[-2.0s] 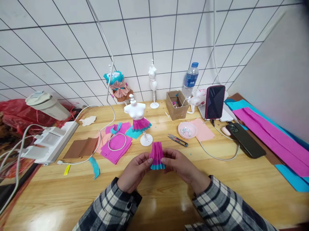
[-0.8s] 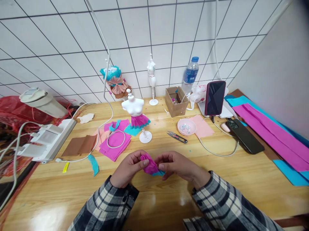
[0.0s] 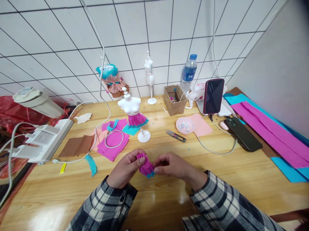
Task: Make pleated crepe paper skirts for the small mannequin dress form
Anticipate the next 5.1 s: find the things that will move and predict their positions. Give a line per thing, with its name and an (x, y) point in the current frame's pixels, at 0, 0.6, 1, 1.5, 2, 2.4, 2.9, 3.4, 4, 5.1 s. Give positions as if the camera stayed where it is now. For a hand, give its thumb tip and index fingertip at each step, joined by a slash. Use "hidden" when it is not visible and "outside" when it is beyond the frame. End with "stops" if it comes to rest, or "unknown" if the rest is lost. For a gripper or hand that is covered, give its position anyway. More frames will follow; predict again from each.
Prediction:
pleated magenta and teal crepe paper piece: (146, 166) (148, 165) (150, 163) (148, 165) (152, 159) (152, 161) (153, 163) (164, 154) (157, 154) (149, 159)
small white dress form with magenta and teal skirt: (134, 114) (134, 114) (134, 114) (134, 114) (134, 114) (134, 114) (134, 114) (134, 116) (148, 138) (147, 142)
left hand: (146, 159)/(146, 159) (150, 166)/(143, 156) (153, 167)/(147, 159) (155, 171)/(149, 154) (148, 164)/(149, 148) (149, 160)/(149, 161) (150, 158)/(151, 162) (132, 117)/(119, 105) (137, 130)/(147, 115) (139, 134)/(148, 125)
right hand: (152, 173)/(152, 171) (154, 164)/(151, 156) (155, 160)/(155, 161) (151, 166)/(156, 163) (154, 163)/(156, 159) (153, 166)/(153, 155) (153, 164)/(155, 161) (163, 148)/(163, 146) (156, 150)/(157, 141) (152, 145)/(161, 143)

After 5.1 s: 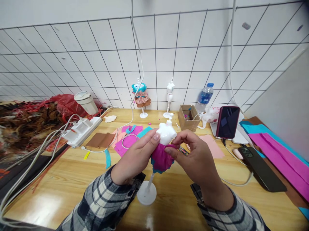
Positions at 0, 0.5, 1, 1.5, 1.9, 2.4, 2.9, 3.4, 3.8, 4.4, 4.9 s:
pleated magenta and teal crepe paper piece: (163, 158) (164, 164) (165, 165) (162, 169) (161, 165) (158, 168) (160, 169) (158, 169) (152, 168) (148, 139) (146, 141)
small white dress form with magenta and teal skirt: (163, 145) (162, 148) (160, 148) (161, 152) (163, 149) (159, 149) (160, 152) (157, 151) (152, 149) (139, 132) (137, 134)
left hand: (159, 137)/(165, 133) (165, 154)/(170, 136) (162, 156)/(169, 135) (164, 153)/(171, 137) (161, 150)/(170, 136) (160, 149)/(166, 134) (161, 152)/(166, 139) (155, 152)/(162, 140) (150, 147)/(161, 141) (142, 134)/(139, 126) (140, 134)/(139, 132)
right hand: (166, 148)/(174, 148) (168, 151)/(174, 150) (170, 151)/(172, 150) (167, 154)/(171, 152) (166, 152)/(171, 150) (165, 151)/(168, 146) (164, 152)/(170, 154) (165, 154)/(172, 150) (170, 149)/(177, 146) (162, 141)/(162, 141) (163, 148)/(160, 142)

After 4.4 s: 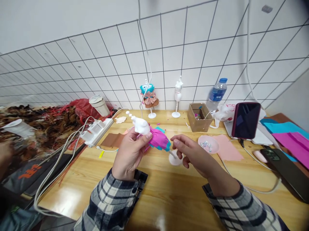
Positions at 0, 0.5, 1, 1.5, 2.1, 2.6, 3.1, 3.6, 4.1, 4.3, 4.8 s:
pleated magenta and teal crepe paper piece: (158, 139) (157, 141) (151, 145) (165, 168) (173, 166) (168, 162) (167, 159) (167, 158) (166, 161) (166, 162) (167, 165)
small white dress form with magenta and teal skirt: (150, 132) (147, 134) (149, 132) (161, 147) (162, 153) (163, 148) (164, 144) (164, 145) (162, 146) stops
left hand: (153, 134)/(149, 126) (151, 134)/(149, 132) (147, 130)/(153, 129) (161, 148)/(163, 129) (162, 154)/(164, 135) (165, 145)/(168, 136) (163, 141)/(171, 140) (162, 140)/(172, 142) (161, 138)/(172, 140) (160, 138)/(173, 140) (165, 145)/(172, 141)
right hand: (173, 141)/(172, 141) (174, 148)/(171, 142) (188, 142)/(183, 141) (178, 144)/(172, 143) (173, 151)/(178, 153) (175, 149)/(178, 148) (174, 145)/(178, 146) (173, 146)/(176, 146) (172, 148)/(175, 149) (172, 150)/(174, 150) (170, 150)/(175, 152)

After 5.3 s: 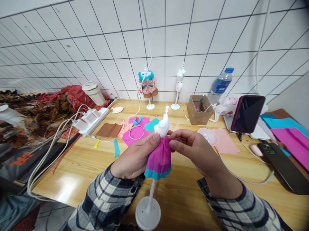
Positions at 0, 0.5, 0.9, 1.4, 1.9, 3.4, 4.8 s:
pleated magenta and teal crepe paper piece: (160, 158) (163, 154) (167, 155) (165, 154) (164, 157) (165, 161) (168, 165)
small white dress form with magenta and teal skirt: (161, 137) (162, 136) (161, 140) (162, 140) (163, 141) (167, 141) (166, 143)
left hand: (162, 134)/(173, 131) (161, 132)/(173, 131) (159, 128)/(174, 130) (164, 137)/(175, 135) (167, 142)/(173, 138) (164, 142)/(177, 135) (161, 142)/(171, 142)
right hand: (168, 144)/(170, 143) (171, 139)/(174, 140) (178, 142)/(181, 142) (175, 140)/(178, 140) (174, 141)/(177, 142) (172, 143)/(182, 140) (172, 143)/(183, 137)

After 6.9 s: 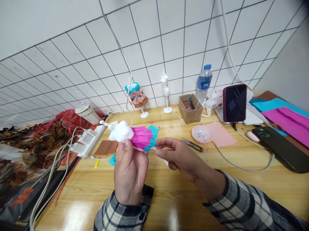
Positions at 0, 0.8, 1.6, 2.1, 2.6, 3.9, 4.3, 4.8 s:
pleated magenta and teal crepe paper piece: (143, 139) (145, 138) (145, 139) (143, 140) (144, 142) (143, 153) (144, 155) (146, 158)
small white dress form with magenta and teal skirt: (132, 134) (131, 139) (131, 144) (130, 145) (131, 142) (130, 145) (132, 146) (133, 148)
left hand: (128, 136)/(125, 124) (134, 145)/(121, 132) (135, 146)/(120, 134) (135, 147)/(116, 135) (135, 146)/(120, 132) (126, 149)/(122, 133) (129, 150)/(125, 133) (127, 152)/(127, 136)
right hand: (155, 153)/(155, 147) (157, 148)/(158, 149) (158, 147)/(159, 152) (157, 145)/(154, 144) (155, 153)/(157, 144) (158, 152)/(156, 141) (161, 152)/(160, 152) (160, 165)/(159, 155)

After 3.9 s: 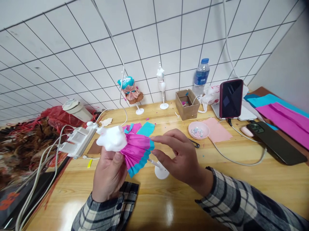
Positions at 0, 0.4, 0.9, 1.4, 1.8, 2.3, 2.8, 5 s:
pleated magenta and teal crepe paper piece: (138, 153) (139, 155) (141, 158) (141, 162) (142, 162) (149, 169) (151, 169) (120, 148)
small white dress form with magenta and teal skirt: (124, 144) (126, 145) (127, 147) (129, 151) (130, 149) (140, 156) (142, 154) (107, 135)
left hand: (119, 149)/(115, 131) (123, 150)/(118, 132) (120, 153)/(120, 135) (121, 157)/(118, 135) (122, 155)/(119, 134) (134, 161)/(131, 139) (139, 162)/(135, 140) (101, 141)/(112, 135)
right hand: (154, 152)/(152, 139) (158, 151)/(157, 152) (156, 165)/(155, 155) (157, 157)/(154, 153) (157, 161)/(154, 151) (159, 163)/(149, 154) (161, 165)/(151, 158) (151, 174)/(145, 191)

